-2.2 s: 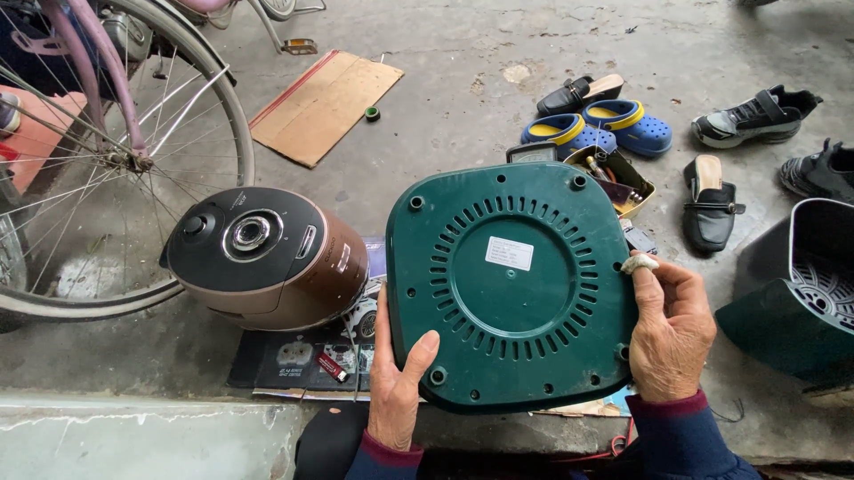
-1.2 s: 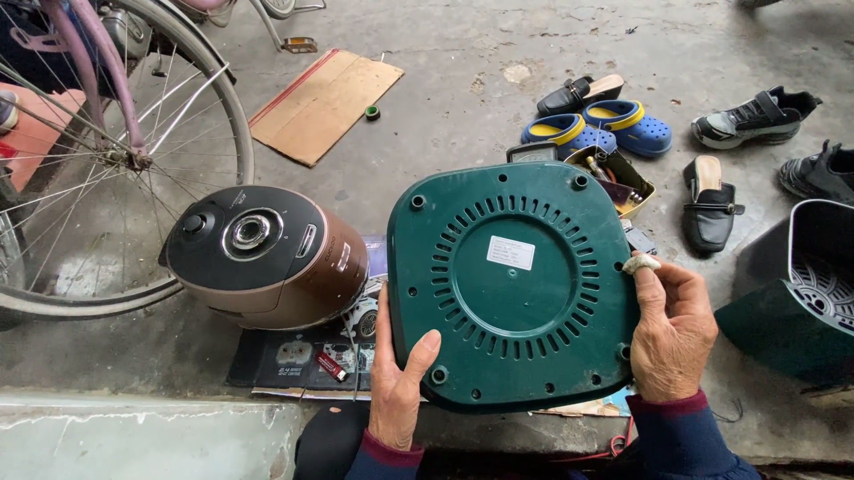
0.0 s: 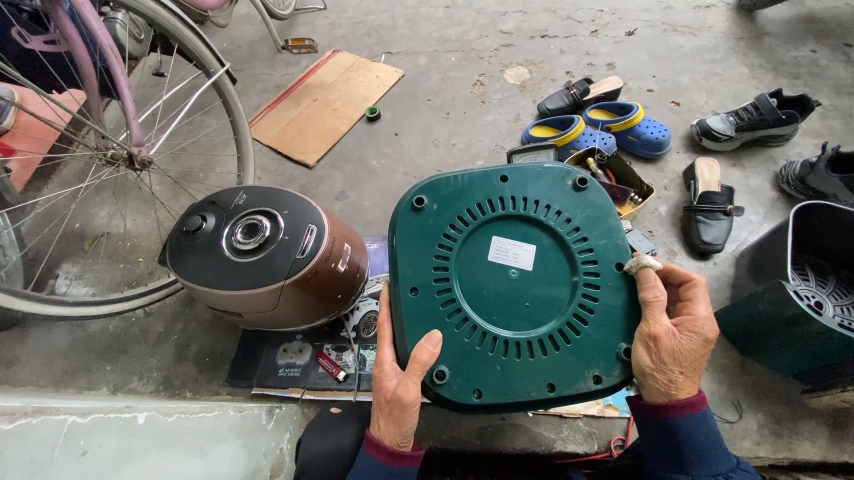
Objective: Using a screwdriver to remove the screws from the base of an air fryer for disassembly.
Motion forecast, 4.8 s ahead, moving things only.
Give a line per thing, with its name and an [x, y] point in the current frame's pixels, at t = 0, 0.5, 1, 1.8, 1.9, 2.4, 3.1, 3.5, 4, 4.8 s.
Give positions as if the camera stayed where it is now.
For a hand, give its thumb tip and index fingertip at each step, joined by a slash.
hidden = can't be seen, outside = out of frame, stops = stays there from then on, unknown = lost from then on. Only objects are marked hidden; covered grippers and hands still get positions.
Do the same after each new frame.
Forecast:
green air fryer body: [514, 283] [514, 283] [513, 282] [514, 282] [513, 282] [514, 283] [512, 281] [510, 281] [509, 279] [494, 279]
small white cloth wad: [642, 264] [642, 264] [642, 263] [642, 263] [642, 262] [642, 262] [641, 261] [641, 261] [640, 260] [724, 288]
right hand: [644, 275]/[650, 268] [645, 276]/[650, 267] [645, 275]/[650, 268] [644, 275]/[650, 268] [645, 275]/[651, 268] [643, 275]/[649, 270] [644, 274]/[650, 269] [643, 275]/[649, 268] [642, 272]/[648, 267] [725, 299]/[731, 294]

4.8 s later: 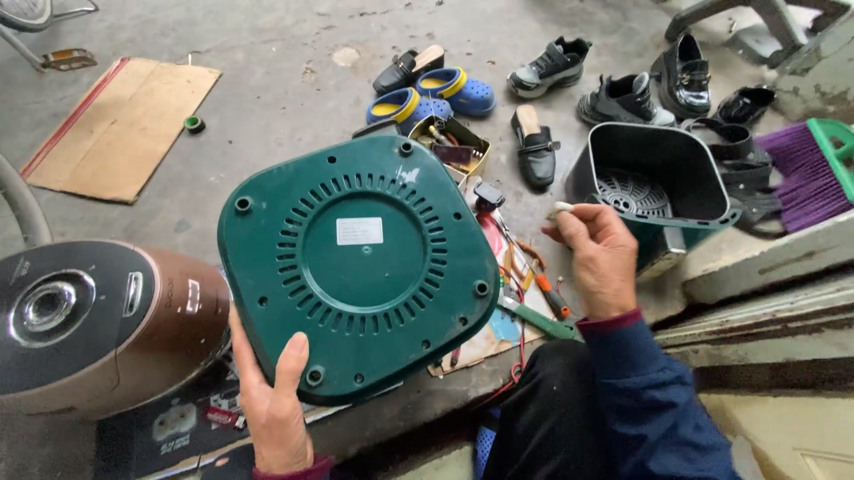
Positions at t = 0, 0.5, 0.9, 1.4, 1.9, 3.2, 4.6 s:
green air fryer body: [358, 264] [362, 246] [364, 248] [364, 248] [359, 252] [349, 253] [337, 246]
small white cloth wad: [560, 209] [484, 292] [458, 311] [448, 309] [389, 348] [427, 144] [536, 256]
left hand: [299, 346]/[241, 301] [301, 329]/[245, 286] [304, 329]/[244, 289] [315, 309]/[241, 283] [303, 332]/[243, 292] [300, 335]/[244, 288] [292, 323]/[235, 285]
right hand: [563, 219]/[567, 213] [488, 306]/[492, 289] [460, 325]/[463, 309] [451, 313]/[450, 317] [399, 358]/[393, 349] [431, 146]/[435, 150] [551, 263]/[533, 259]

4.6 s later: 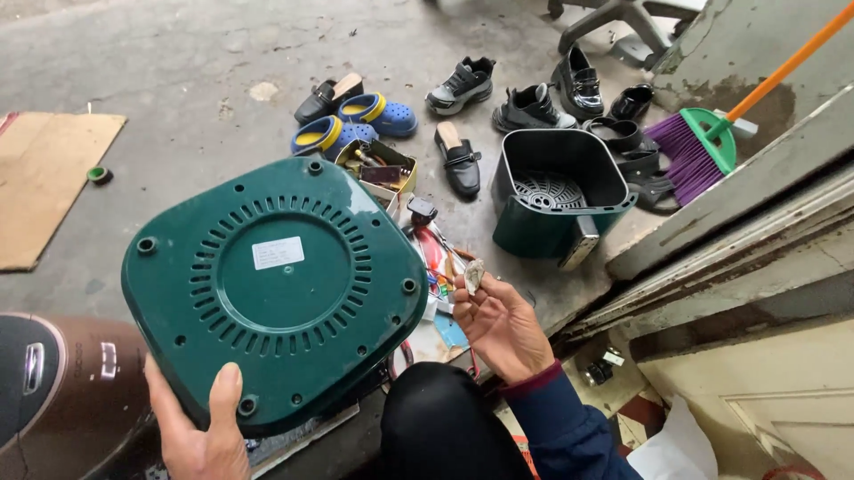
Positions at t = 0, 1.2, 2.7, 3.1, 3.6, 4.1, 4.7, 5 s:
green air fryer body: [275, 291] hidden [274, 320] [305, 292] [310, 289] [304, 283] [305, 281] [300, 269]
small white cloth wad: [474, 275] [497, 255] hidden hidden hidden hidden hidden hidden
green-handled scraper: [478, 336] [478, 336] [478, 336] [478, 336] [478, 336] [478, 336] [478, 336] [468, 319]
right hand: [488, 279]/[472, 278] [488, 267]/[492, 249] [488, 254]/[498, 208] [426, 258]/[427, 228] [410, 264]/[426, 227] [410, 263]/[426, 227] [498, 254]/[493, 251] [489, 340]/[482, 316]

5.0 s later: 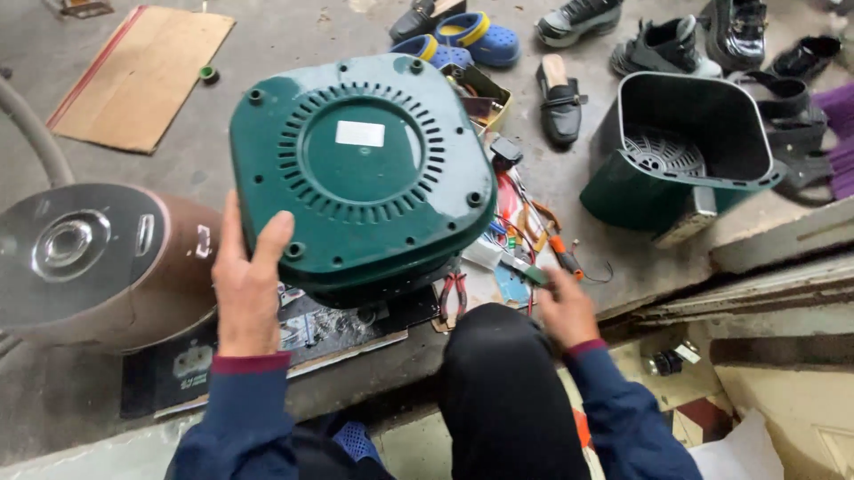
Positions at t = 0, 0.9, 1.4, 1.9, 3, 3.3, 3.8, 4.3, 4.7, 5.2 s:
green air fryer body: [363, 173] [356, 175] [371, 181] [365, 187] [338, 199] [339, 198] [337, 199] [341, 197] stops
orange and black screwdriver: [556, 245] [556, 245] [567, 235] [516, 177] [124, 270] [119, 267] [80, 288] stops
left hand: [295, 211]/[238, 180] [266, 215]/[251, 164] [277, 222]/[235, 180] [275, 229]/[240, 189] stops
right hand: [538, 294]/[536, 269] [515, 281]/[524, 273] [583, 259]/[593, 251] [613, 149]/[594, 127] [224, 196]/[190, 153] [216, 192]/[189, 149] [203, 228]/[180, 178] [233, 232]/[205, 192] [237, 253]/[205, 198] [211, 233]/[206, 197]

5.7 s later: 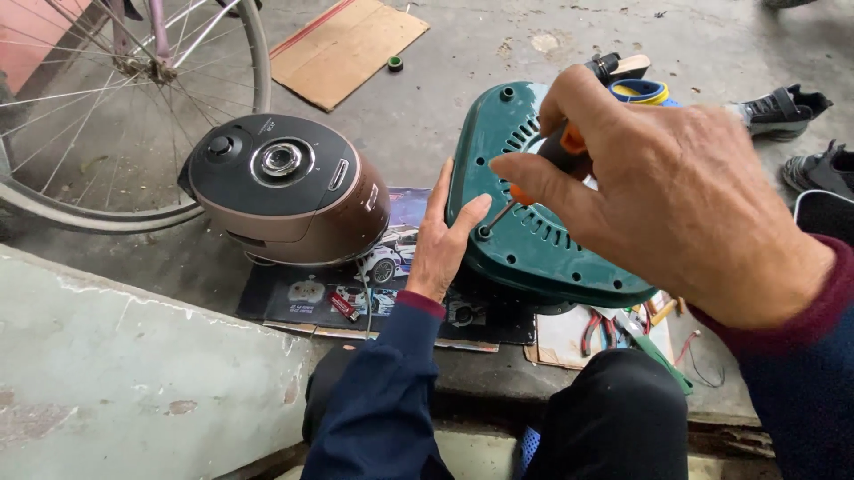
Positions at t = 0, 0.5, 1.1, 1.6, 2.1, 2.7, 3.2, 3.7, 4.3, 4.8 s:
orange and black screwdriver: [527, 189] [501, 193] [503, 180] [515, 180] [516, 172] [516, 168] [488, 143] [518, 148] [504, 154] [507, 149]
left hand: [484, 205]/[452, 163] [481, 205]/[450, 162] [485, 207]/[459, 160] [480, 206]/[450, 162] [479, 208]/[450, 162] [476, 206]/[447, 160] [480, 193]/[456, 150] [463, 203]/[488, 186] [495, 216]/[500, 193] [498, 219]/[491, 198]
right hand: [511, 173]/[567, 133] [488, 184]/[521, 145] [480, 160]/[533, 131] [496, 146]/[557, 133] [502, 133]/[552, 131] [516, 124]/[521, 78] [455, 100]/[476, 90] [512, 110]/[508, 79] [536, 136]/[492, 93] [536, 111]/[505, 70]

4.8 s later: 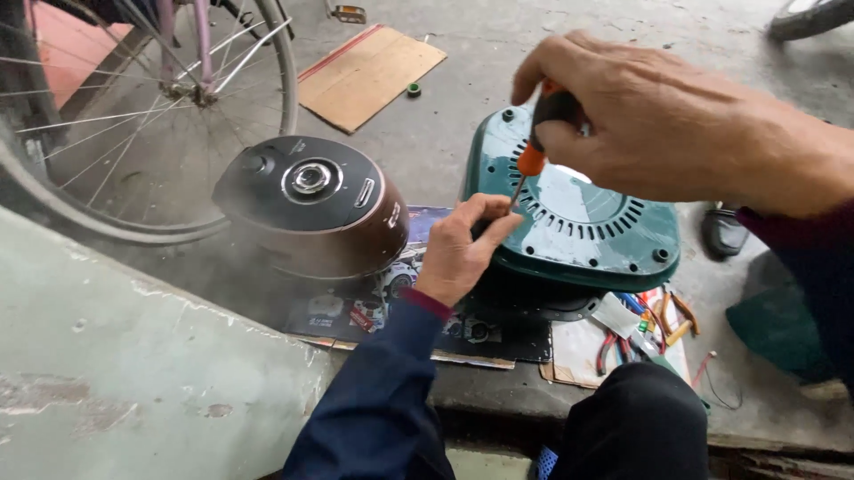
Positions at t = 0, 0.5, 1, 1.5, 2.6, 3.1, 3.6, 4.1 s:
orange and black screwdriver: [531, 160] [536, 164] [539, 163] [552, 155] [541, 148] [571, 171] [585, 161] [613, 153]
left hand: [518, 228]/[511, 208] [514, 227]/[510, 203] [519, 242]/[504, 212] [521, 246]/[506, 219] [517, 229]/[495, 234] [527, 239]/[503, 219] [522, 251]/[499, 215] [512, 255]/[496, 217]
right hand: [559, 126]/[531, 90] [529, 125]/[518, 97] [549, 125]/[532, 101] [557, 110]/[565, 89] [511, 158]/[539, 119] [518, 206]/[516, 200] [528, 200]/[524, 170] [535, 202]/[542, 169]

